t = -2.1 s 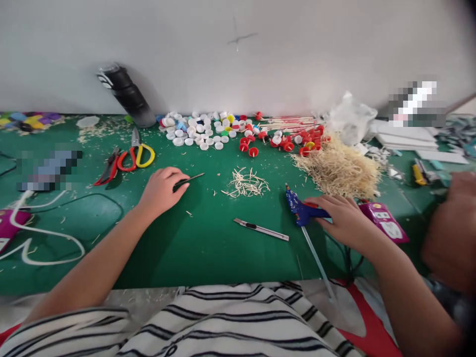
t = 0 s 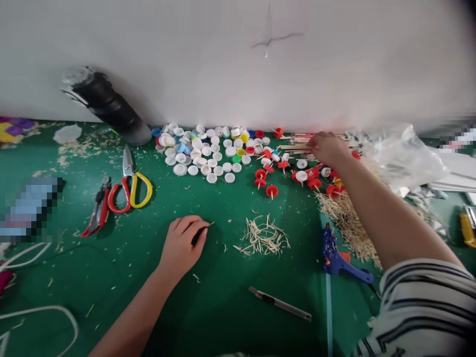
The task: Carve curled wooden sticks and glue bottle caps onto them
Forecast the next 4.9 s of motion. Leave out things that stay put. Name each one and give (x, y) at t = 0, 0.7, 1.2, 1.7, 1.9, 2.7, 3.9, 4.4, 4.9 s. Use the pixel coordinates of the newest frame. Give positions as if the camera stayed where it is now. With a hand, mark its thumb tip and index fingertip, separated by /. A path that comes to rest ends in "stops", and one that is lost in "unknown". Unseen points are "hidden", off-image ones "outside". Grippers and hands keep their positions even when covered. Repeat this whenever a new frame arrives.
pale wooden stick: (299, 148) (333, 188) outside (280, 314) (274, 301) (242, 295) (242, 297) (243, 278) (243, 278)
silver utility knife: (280, 303) (280, 303) (280, 303) (276, 295) (280, 297) (269, 258) hidden hidden hidden
left hand: (203, 230)/(208, 227) (205, 233)/(210, 231) (324, 322)/(325, 305) (316, 254)/(305, 306) (316, 236)/(306, 295) (280, 244)/(282, 271) (290, 252)/(281, 274) (270, 228)/(273, 256) (271, 222)/(277, 258)
right hand: (309, 146)/(308, 148) (344, 217)/(341, 209) (334, 333)/(316, 312) (282, 301)/(280, 298) (283, 300)/(281, 299) (266, 264)/(263, 250) (255, 260)/(260, 250) (251, 252)/(250, 241) (249, 249)/(253, 240)

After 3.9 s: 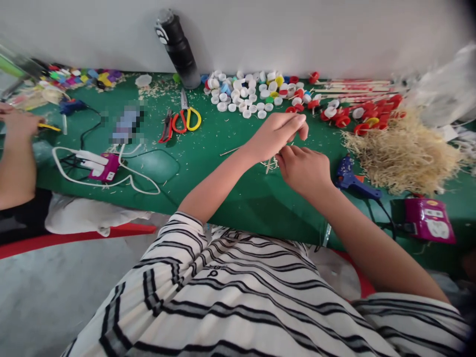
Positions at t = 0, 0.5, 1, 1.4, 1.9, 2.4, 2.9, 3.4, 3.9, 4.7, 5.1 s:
left hand: (310, 110)/(300, 140) (297, 109)/(295, 134) (298, 106)/(298, 129) (304, 98)/(296, 128) (308, 93)/(295, 127) (306, 109)/(303, 134) (304, 90)/(296, 128) (310, 86)/(295, 129) (299, 93)/(292, 124) (335, 103)/(308, 139) (313, 89)/(298, 131)
right hand: (279, 155)/(282, 160) (276, 155)/(275, 156) (274, 156)/(277, 159) (272, 157)/(275, 160) (269, 165)/(272, 169) (271, 175)/(274, 175) (271, 181)/(273, 179) (267, 185)/(271, 180) (275, 182)/(275, 181) (281, 163)/(281, 170) (278, 160)/(282, 165)

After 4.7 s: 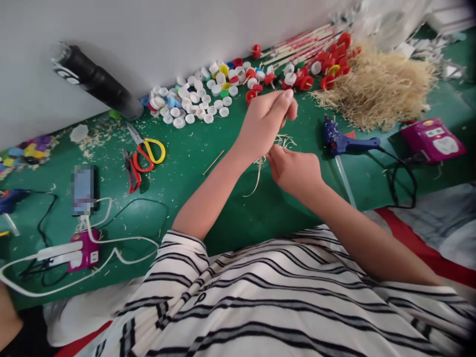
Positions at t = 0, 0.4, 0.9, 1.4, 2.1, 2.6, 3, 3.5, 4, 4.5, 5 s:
pale wooden stick: (262, 161) (253, 160) (254, 159) (253, 159) (252, 157) (253, 159) (253, 158) (254, 160) (255, 160) (259, 161) (255, 161)
left hand: (308, 66)/(292, 121) (274, 62)/(275, 116) (274, 60)/(273, 111) (273, 59)/(272, 112) (267, 55)/(266, 111) (270, 58)/(268, 112) (273, 66)/(270, 112) (279, 67)/(273, 112) (285, 68)/(275, 114) (289, 74)/(280, 118) (278, 62)/(273, 114)
right hand: (271, 155)/(272, 160) (265, 153)/(270, 155) (264, 153)/(270, 154) (264, 156)/(269, 157) (270, 173)/(273, 175) (263, 183)/(271, 173) (269, 162)/(271, 163) (261, 148)/(266, 147) (263, 152)/(270, 153) (272, 174)/(269, 172) (278, 181)/(272, 176)

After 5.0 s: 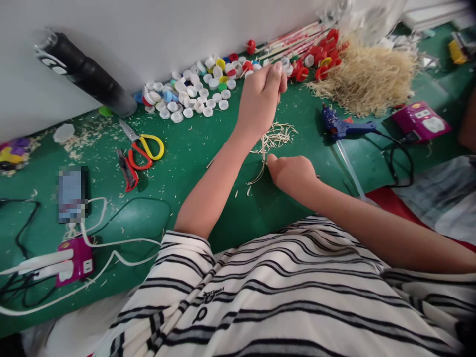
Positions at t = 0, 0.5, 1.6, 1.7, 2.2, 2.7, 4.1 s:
left hand: (291, 32)/(281, 94) (299, 31)/(284, 96) (297, 35)/(285, 95) (299, 35)/(285, 94) (299, 27)/(284, 97) (291, 30)/(272, 91) (269, 44)/(268, 90)
right hand: (282, 169)/(274, 167) (271, 139)/(273, 142) (272, 167)/(271, 163) (272, 165)/(271, 164) (268, 139)/(272, 142) (267, 147)/(269, 150) (264, 149)/(266, 153)

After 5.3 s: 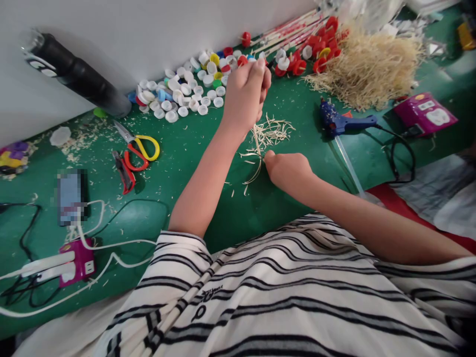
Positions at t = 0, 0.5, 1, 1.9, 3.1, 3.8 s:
left hand: (270, 20)/(267, 89) (275, 23)/(271, 93) (265, 26)/(263, 91) (278, 27)/(267, 93) (274, 54)/(268, 93) (279, 31)/(273, 93)
right hand: (280, 168)/(271, 165) (270, 173)/(270, 162) (269, 172)/(272, 165) (269, 160)/(265, 159) (261, 135)/(266, 139) unknown

